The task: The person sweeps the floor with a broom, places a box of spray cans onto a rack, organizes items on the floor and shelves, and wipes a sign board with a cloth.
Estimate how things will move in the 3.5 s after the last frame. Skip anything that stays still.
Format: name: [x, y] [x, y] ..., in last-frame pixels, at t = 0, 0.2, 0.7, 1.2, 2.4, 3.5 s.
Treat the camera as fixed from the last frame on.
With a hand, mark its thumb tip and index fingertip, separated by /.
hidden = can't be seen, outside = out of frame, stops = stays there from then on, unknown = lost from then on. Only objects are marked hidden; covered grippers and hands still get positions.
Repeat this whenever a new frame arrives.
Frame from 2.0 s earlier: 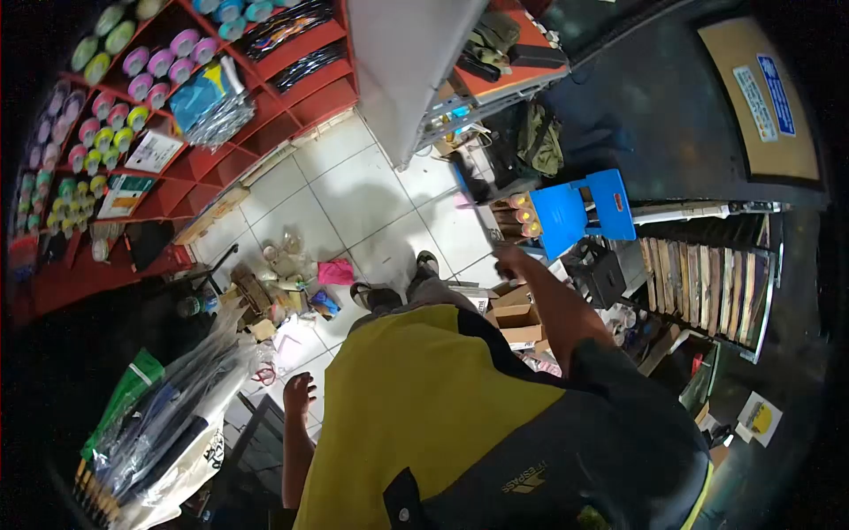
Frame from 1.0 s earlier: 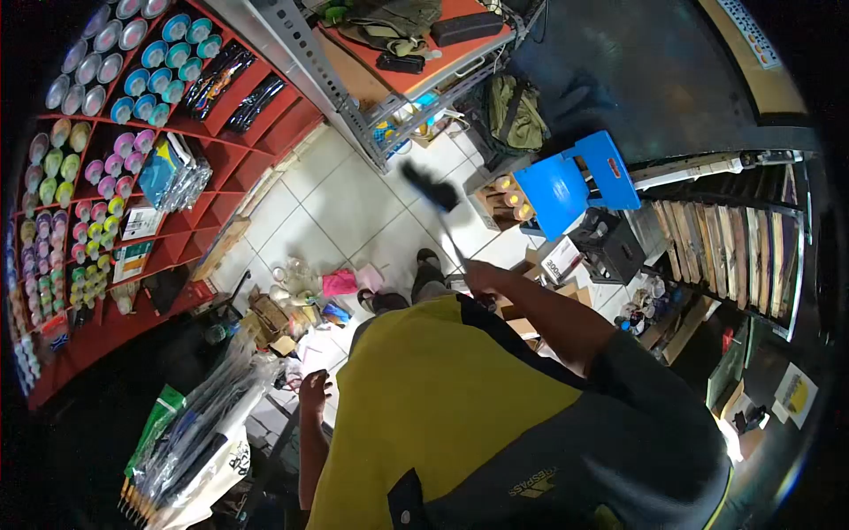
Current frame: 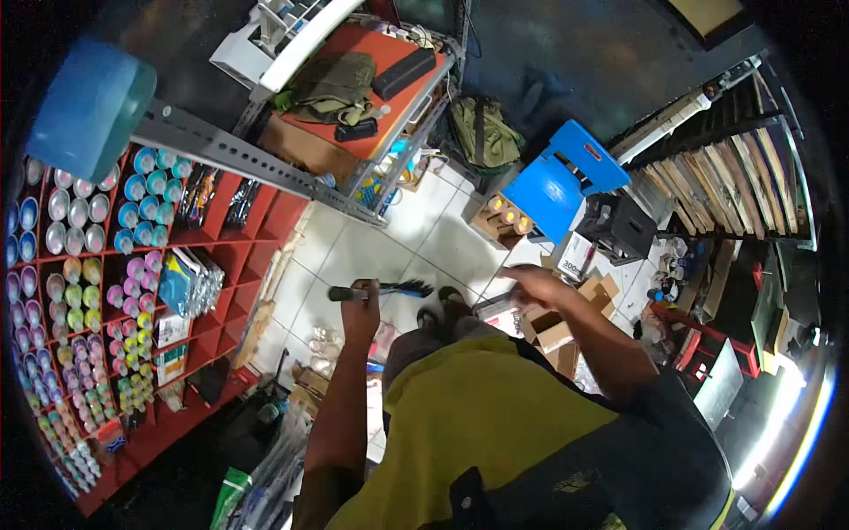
blue broom with gray handle: [385, 288] [380, 258] [391, 193] [391, 193] hidden hidden
box of spray cans: [504, 219] [504, 219] [504, 219] [504, 219] [313, 397] hidden
left hand: [381, 287]/[377, 288] [363, 240]/[364, 243] [370, 203]/[366, 206] [470, 231]/[462, 222] [319, 429]/[321, 426] unknown
right hand: [505, 271]/[501, 278] [551, 315]/[552, 317] [529, 299]/[531, 299] [516, 245]/[520, 246] [346, 372]/[351, 362] unknown

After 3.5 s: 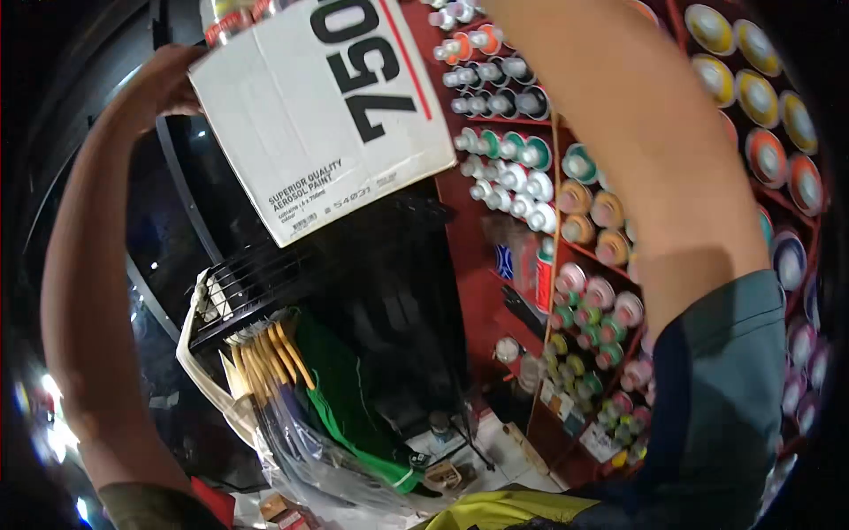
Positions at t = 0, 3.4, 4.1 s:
left hand: [211, 47]/[218, 68] [210, 358]/[206, 347] [406, 510]/[402, 503]
right hand: outside [498, 203]/[480, 208] outside

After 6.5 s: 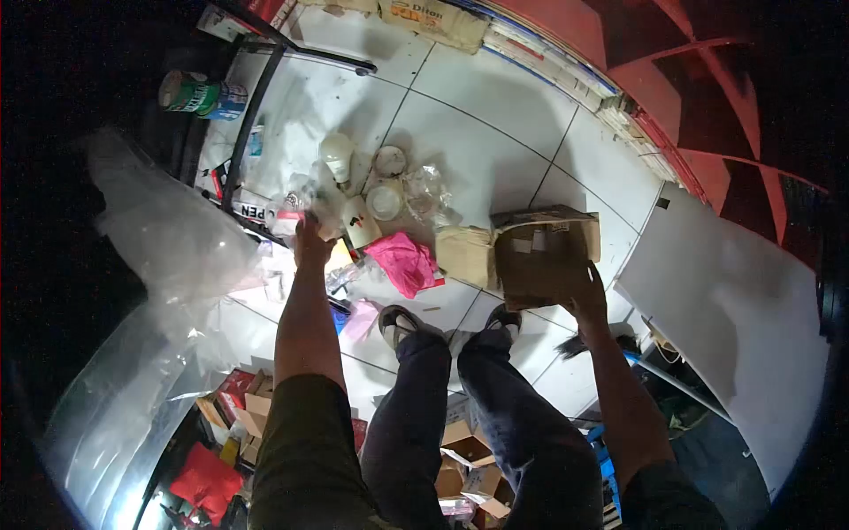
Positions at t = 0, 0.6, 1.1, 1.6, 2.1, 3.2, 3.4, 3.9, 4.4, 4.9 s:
clear plastic bag of colorful small items: [300, 205] [333, 249] [425, 378] [549, 243] [544, 235] hidden hidden hidden hidden hidden
white plastic bottle: [358, 221] [358, 221] [358, 221] [358, 221] [351, 210] hidden hidden [512, 250] stops
pink cloth: [403, 262] [403, 262] [403, 262] [403, 262] [403, 262] [522, 286] [533, 245] [544, 238] [556, 238] [556, 238]
round clear plastic tub with pale lid: [385, 201] [385, 201] [385, 201] [385, 201] [385, 201] [385, 201] [385, 201] [407, 220] [467, 227] [522, 235]
clear plastic cup: hidden hidden hidden hidden hidden hidden hidden [393, 190] [393, 190] [429, 231]
left hand: [334, 240]/[317, 210] [326, 221]/[319, 215] [451, 414]/[445, 406] [405, 261]/[389, 256] [373, 223]/[340, 222] [449, 250]/[437, 234] [418, 221]/[402, 191] [433, 236]/[388, 209] [383, 215]/[340, 200] [455, 257]/[414, 206]
right hand: [574, 283]/[587, 262] [564, 287]/[582, 264] [496, 406]/[514, 357] [555, 296]/[562, 272] [559, 284]/[563, 266] [551, 280]/[561, 267] [558, 252]/[570, 240] [547, 251]/[561, 224] [536, 250]/[558, 221] [553, 265]/[563, 251]

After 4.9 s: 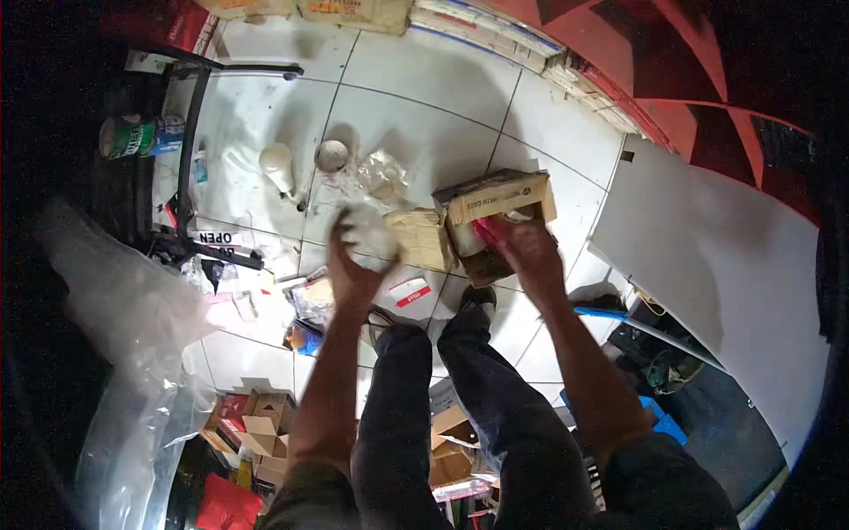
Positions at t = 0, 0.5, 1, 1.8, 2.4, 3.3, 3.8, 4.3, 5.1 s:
round clear plastic tub with pale lid: [469, 218] [517, 215] [559, 253] [540, 253] [577, 251] [566, 243] [691, 434] [729, 454] [655, 433]
clear plastic cup: [367, 236] [473, 243] hidden hidden hidden hidden hidden hidden hidden
tape roll: [332, 156] [332, 156] [327, 164] [495, 233] hidden hidden hidden hidden hidden
crinkled clear plastic packet: [383, 176] [383, 176] [383, 176] [383, 176] [502, 236] stops
white light bulb: [277, 167] [277, 167] [277, 167] [277, 167] [277, 167] [288, 185] outside hidden hidden
left hand: [400, 255]/[349, 214] [383, 200]/[359, 169] [332, 176]/[328, 171] [383, 193]/[364, 172] [500, 242]/[479, 233] [280, 209]/[281, 206] outside/[411, 518] unknown
right hand: [500, 245]/[510, 227] [506, 229]/[508, 220] [586, 252]/[582, 252] [580, 259]/[572, 253] [607, 264]/[597, 260] [594, 259]/[580, 254] [723, 418]/[705, 413] [744, 448]/[738, 441] [693, 431]/[678, 396]

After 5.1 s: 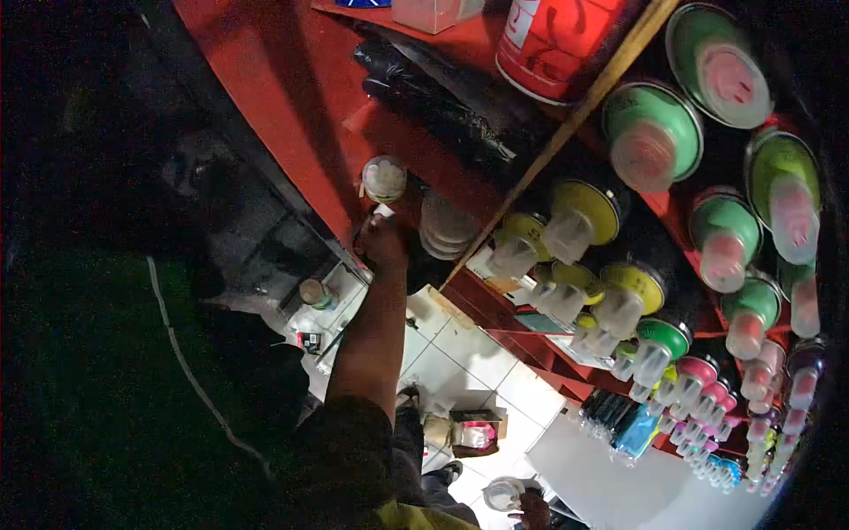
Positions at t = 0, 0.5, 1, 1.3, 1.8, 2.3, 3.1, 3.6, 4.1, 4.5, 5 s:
round clear plastic tub with pale lid: [504, 494] [498, 479] [494, 486] [496, 487] [492, 489] [493, 487] [491, 485] [492, 480] [488, 478] [486, 477] [474, 444]
stack of round plastic containers: [448, 223] [448, 223] [447, 221] [401, 251] [387, 250] [377, 237] [391, 236] [403, 238] [404, 241] [399, 235] [400, 231]
left hand: [380, 216]/[378, 212] [392, 262]/[391, 253] [448, 228]/[434, 220] [406, 259]/[398, 243] [377, 253]/[395, 243] [365, 241]/[383, 234] [372, 224]/[373, 214] [387, 214]/[405, 216] [417, 244]/[422, 248] [421, 247]/[420, 242] [436, 298]/[438, 297]
right hand: [520, 499]/[518, 491] [514, 489]/[512, 482] [510, 493]/[507, 490] [518, 493]/[512, 493] [514, 497]/[510, 492] [508, 498]/[507, 491] [510, 490]/[505, 487] [511, 486]/[507, 484] [506, 488]/[503, 486] [503, 487]/[502, 482] [499, 457]/[493, 453]

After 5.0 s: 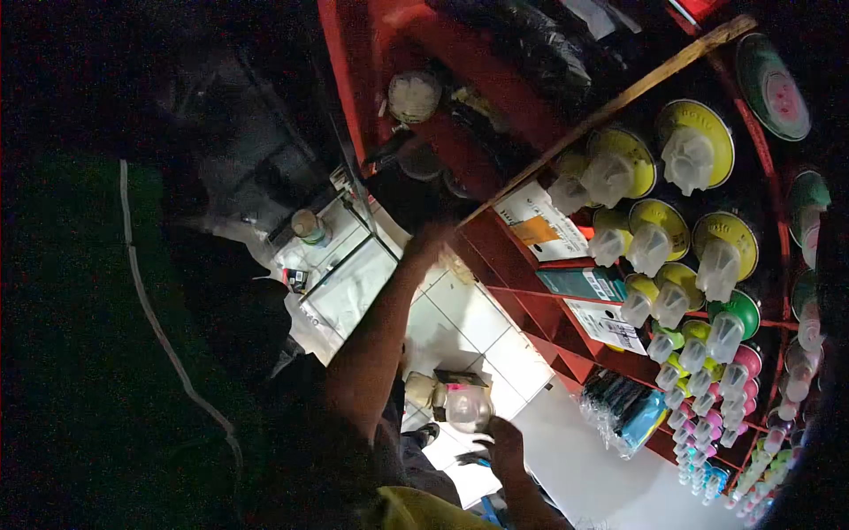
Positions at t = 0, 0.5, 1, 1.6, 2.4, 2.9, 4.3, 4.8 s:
blue broom with gray handle: [483, 462] [483, 462] [483, 462] [483, 462] [483, 462] [483, 462] outside outside
round clear plastic tub with pale lid: [468, 408] [411, 199] [417, 153] hidden hidden hidden hidden hidden
left hand: [450, 235]/[450, 236] [412, 218]/[401, 192] [438, 160]/[411, 132] [460, 156]/[439, 124] [345, 321]/[345, 315] [310, 497]/[307, 493] outside outside
right hand: [495, 427]/[488, 421] [472, 383]/[465, 375] [481, 429]/[471, 421] [477, 455]/[471, 448] [482, 491]/[477, 484] [508, 527]/[500, 526] [582, 529]/outside outside

